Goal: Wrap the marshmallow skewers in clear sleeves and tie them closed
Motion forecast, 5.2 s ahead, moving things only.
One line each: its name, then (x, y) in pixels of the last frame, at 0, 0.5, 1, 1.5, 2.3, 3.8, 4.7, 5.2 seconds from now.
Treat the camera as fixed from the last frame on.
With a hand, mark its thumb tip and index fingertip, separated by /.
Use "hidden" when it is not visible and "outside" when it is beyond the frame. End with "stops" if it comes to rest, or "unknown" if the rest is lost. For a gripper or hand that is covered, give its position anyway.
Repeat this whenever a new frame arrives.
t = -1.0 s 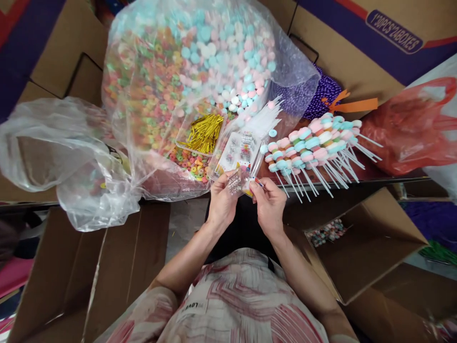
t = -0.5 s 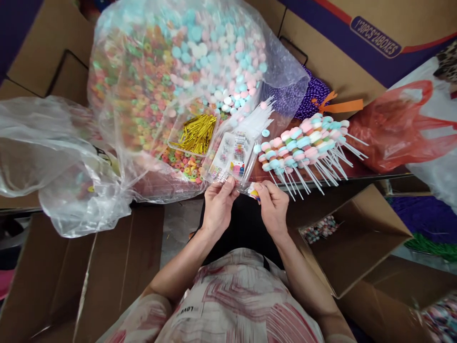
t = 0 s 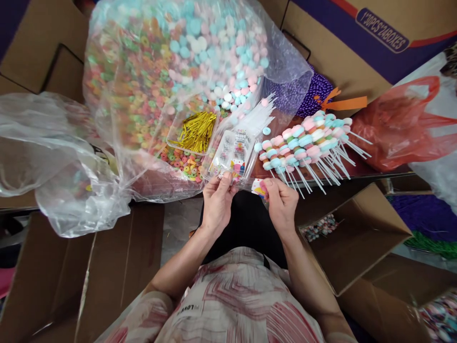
clear printed sleeve: (241, 183) (229, 168) (222, 157) (226, 166) (222, 162) stops
pastel marshmallow skewer: hidden (278, 162) (273, 175) (258, 185) (244, 182) (238, 178) stops
left hand: (233, 170)/(228, 179) (219, 152)/(218, 165) (214, 146)/(216, 160) (221, 155)/(223, 161) (228, 160)/(231, 165) (229, 162)/(237, 171) (235, 165)/(238, 171) (247, 170)/(246, 175)
right hand: (269, 176)/(267, 195) (284, 175)/(278, 178) (292, 200)/(286, 201) (285, 199)/(280, 203) (267, 201)/(263, 206) (252, 199)/(250, 207) (245, 202)/(237, 181) (248, 199)/(247, 192)

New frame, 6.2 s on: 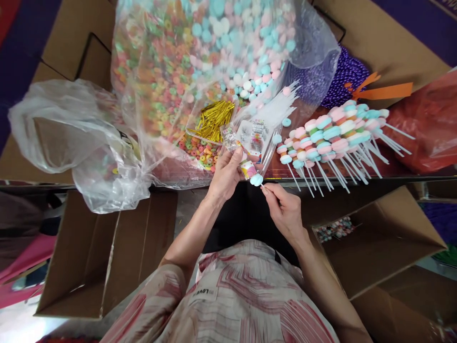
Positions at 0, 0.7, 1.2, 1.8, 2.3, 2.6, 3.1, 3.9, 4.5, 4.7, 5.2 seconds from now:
clear printed sleeve: (239, 155) (235, 155) (232, 146) (230, 153) (203, 149) (173, 155) (164, 147) (175, 137) (186, 135) (198, 138) (228, 140)
pastel marshmallow skewer: (247, 167) (241, 164) (235, 155) (231, 155) (204, 150) (175, 157) (166, 149) (176, 141) (187, 139) (198, 141) (228, 144)
gold twist tie: hidden hidden hidden hidden hidden hidden hidden (209, 114) (218, 133) (202, 168) (227, 162)
left hand: (245, 143)/(245, 156) (244, 148)/(247, 157) (245, 154)/(251, 161) (250, 173)/(254, 186) (224, 163)/(234, 168) (191, 173)/(205, 174) (176, 162)/(181, 170) (184, 156)/(189, 167) (190, 151)/(196, 161) (200, 153)/(198, 160) (224, 162)/(222, 167)
right hand: (264, 190)/(258, 193) (258, 195)/(255, 202) (251, 191)/(249, 202) (252, 181)/(248, 193) (228, 180)/(230, 187) (199, 171)/(209, 193) (200, 131)/(199, 135) (210, 114)/(209, 114) (212, 115)/(217, 107) (209, 156)/(215, 157) (230, 162)/(231, 167)

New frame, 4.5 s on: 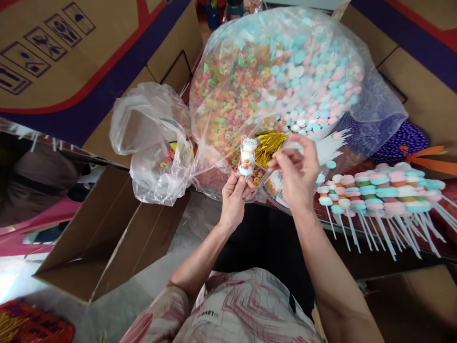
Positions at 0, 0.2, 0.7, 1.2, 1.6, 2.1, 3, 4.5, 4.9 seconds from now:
clear printed sleeve: (247, 158) (256, 163) (284, 174) (286, 189) (297, 188) (300, 187) (319, 232) hidden hidden
pastel marshmallow skewer: (246, 162) (255, 166) (282, 177) (284, 191) (294, 191) (298, 191) (322, 231) hidden hidden
gold twist tie: (275, 164) (251, 191) (276, 193) (276, 207) (282, 206) (289, 211) (338, 233) hidden hidden
clear printed sleeve: hidden hidden hidden hidden hidden hidden hidden (293, 188) (300, 205)
left hand: (250, 175)/(245, 182) (257, 180)/(246, 181) (281, 196)/(269, 196) (287, 205)/(274, 205) (287, 207)/(280, 205) (300, 211)/(283, 211) (316, 213)/(315, 242) (289, 176)/(294, 178) (309, 198)/(295, 199)
right hand: (276, 148)/(281, 142) (263, 183)/(265, 184) (278, 193)/(276, 197) (278, 203)/(280, 209) (283, 206)/(284, 210) (294, 213)/(282, 209) (332, 230)/(328, 231) (311, 237)/(302, 230) (311, 206)/(306, 203)

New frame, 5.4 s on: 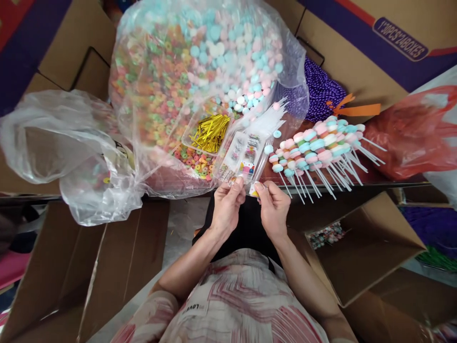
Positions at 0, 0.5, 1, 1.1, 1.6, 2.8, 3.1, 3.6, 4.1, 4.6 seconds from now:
clear printed sleeve: (241, 186) (246, 187) (248, 186) (247, 186) (243, 178) (231, 165) (231, 166) (232, 170) (230, 165) (241, 172)
pastel marshmallow skewer: hidden hidden hidden hidden hidden (275, 180) (269, 183) (255, 183) (250, 182) (245, 177)
left hand: (245, 176)/(239, 192) (239, 176)/(233, 188) (242, 176)/(229, 185) (241, 175)/(230, 186) (235, 168)/(229, 180) (220, 149)/(220, 167) (222, 151)/(223, 166) (225, 159)/(226, 166) (235, 162)/(234, 167) (247, 171)/(248, 174)
right hand: (256, 183)/(262, 202) (259, 188)/(265, 204) (266, 187)/(271, 204) (265, 186)/(271, 203) (282, 182)/(279, 185) (299, 205)/(292, 206) (295, 203)/(289, 205) (278, 200)/(274, 204) (272, 200)/(268, 206) (260, 194)/(259, 203)

